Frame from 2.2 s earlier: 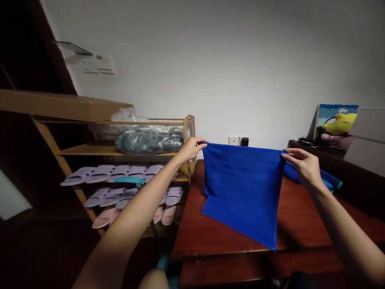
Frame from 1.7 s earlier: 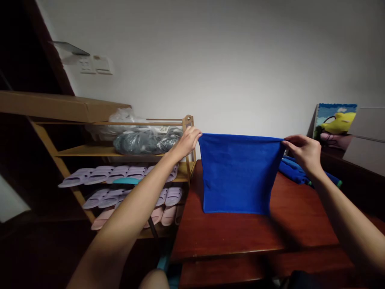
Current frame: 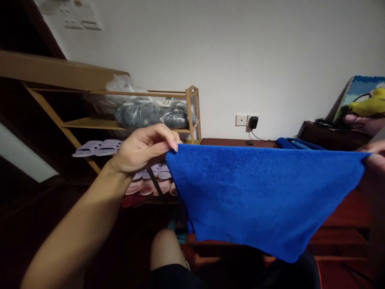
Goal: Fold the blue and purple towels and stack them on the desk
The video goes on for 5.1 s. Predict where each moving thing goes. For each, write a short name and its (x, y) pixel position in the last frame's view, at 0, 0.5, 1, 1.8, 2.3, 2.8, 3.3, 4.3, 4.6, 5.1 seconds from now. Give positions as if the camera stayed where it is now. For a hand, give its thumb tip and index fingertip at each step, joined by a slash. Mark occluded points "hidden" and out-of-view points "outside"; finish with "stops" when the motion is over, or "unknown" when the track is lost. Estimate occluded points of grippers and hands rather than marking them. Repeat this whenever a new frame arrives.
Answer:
blue towel: (259, 199) (247, 196) (246, 194) (236, 203) (236, 202) (234, 194) (235, 192) (232, 180) (231, 178) (230, 170)
left hand: (172, 147)/(171, 150) (198, 151)/(197, 143) (196, 143)/(193, 147) (211, 161)/(210, 158) (224, 171)/(220, 163) (229, 164)/(228, 157) (225, 180)/(222, 166) (219, 195)/(221, 180) (225, 192)/(223, 178) (226, 186)/(223, 173)
right hand: (359, 154)/(357, 154) (313, 156)/(313, 155) (313, 154)/(315, 154) (255, 162)/(259, 166) (243, 173)/(243, 165) (233, 164)/(235, 158) (241, 178)/(242, 167) unknown

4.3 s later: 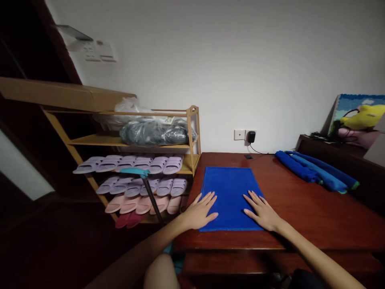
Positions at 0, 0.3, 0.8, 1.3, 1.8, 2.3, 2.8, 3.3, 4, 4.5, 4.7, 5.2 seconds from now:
blue towel: (232, 197) (231, 194) (230, 186) (222, 169) stops
blue towel with white tag: (296, 167) (296, 167) (296, 167) (296, 167) (296, 167) (296, 167) (292, 166) (282, 191) (267, 203) (249, 209) (251, 211) (261, 211)
left hand: (218, 213)/(220, 197) (225, 210)/(223, 194) (226, 203)/(222, 189) (218, 180)/(216, 171) (217, 176)/(216, 169) (218, 177)/(216, 171) (218, 177)/(217, 171) (220, 175)/(220, 170) (246, 221)/(258, 209) (218, 223)/(224, 209) (220, 223)/(225, 216) (257, 241)/(254, 233)

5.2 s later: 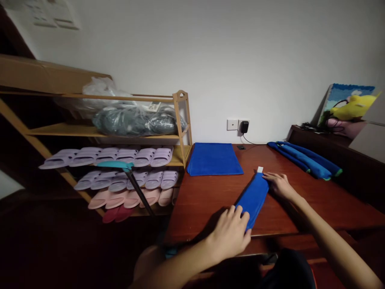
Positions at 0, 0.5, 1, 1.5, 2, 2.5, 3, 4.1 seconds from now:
blue towel with white tag: (253, 201) (258, 203) (259, 208) (236, 205) (239, 208) (247, 204) (250, 203) (259, 205)
left hand: (249, 230)/(246, 222) (259, 233)/(254, 234) (251, 222)/(249, 230) (223, 224)/(221, 235) (230, 192)/(226, 178) stops
right hand: (273, 183)/(264, 175) (267, 180)/(271, 184) (244, 157)/(247, 159) (218, 175)/(219, 175) (228, 194)/(227, 179) (269, 189)/(265, 177) (261, 191)/(257, 179) (268, 176)/(268, 168)

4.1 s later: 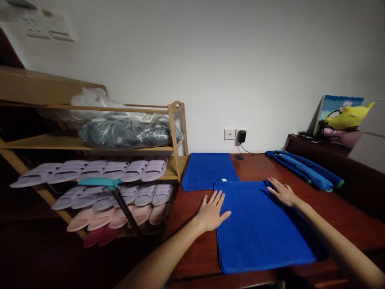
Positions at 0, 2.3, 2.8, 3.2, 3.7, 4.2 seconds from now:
blue towel with white tag: (262, 225) (276, 232) (271, 234) (265, 232) (264, 237) (250, 229)

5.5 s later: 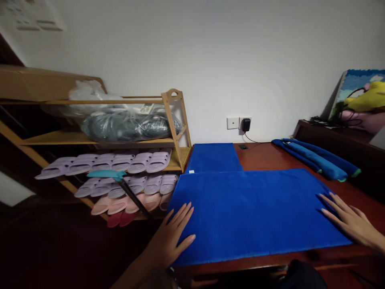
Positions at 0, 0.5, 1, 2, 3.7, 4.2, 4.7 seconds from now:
blue towel with white tag: (256, 213) (256, 212) (253, 213) (253, 212) (276, 181) (257, 199) (244, 235)
left hand: (192, 235)/(195, 207) (192, 236)/(196, 210) (191, 238)/(196, 211) (249, 171)/(248, 170) (216, 121)/(211, 120) (143, 112)/(147, 123) unknown
right hand: (327, 210)/(320, 198) (343, 211)/(351, 217) (361, 209)/(379, 207) (265, 261)/(267, 235) outside outside (345, 164)/(339, 164)

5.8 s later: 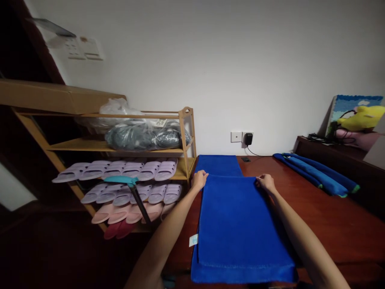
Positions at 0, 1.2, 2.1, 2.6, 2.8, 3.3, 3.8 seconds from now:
left hand: (208, 175)/(207, 177) (228, 226)/(229, 203) (207, 177)/(208, 173) (213, 180)/(210, 174) unknown
right hand: (256, 176)/(257, 180) (242, 215)/(240, 197) (257, 180)/(255, 178) (248, 182)/(248, 176) unknown

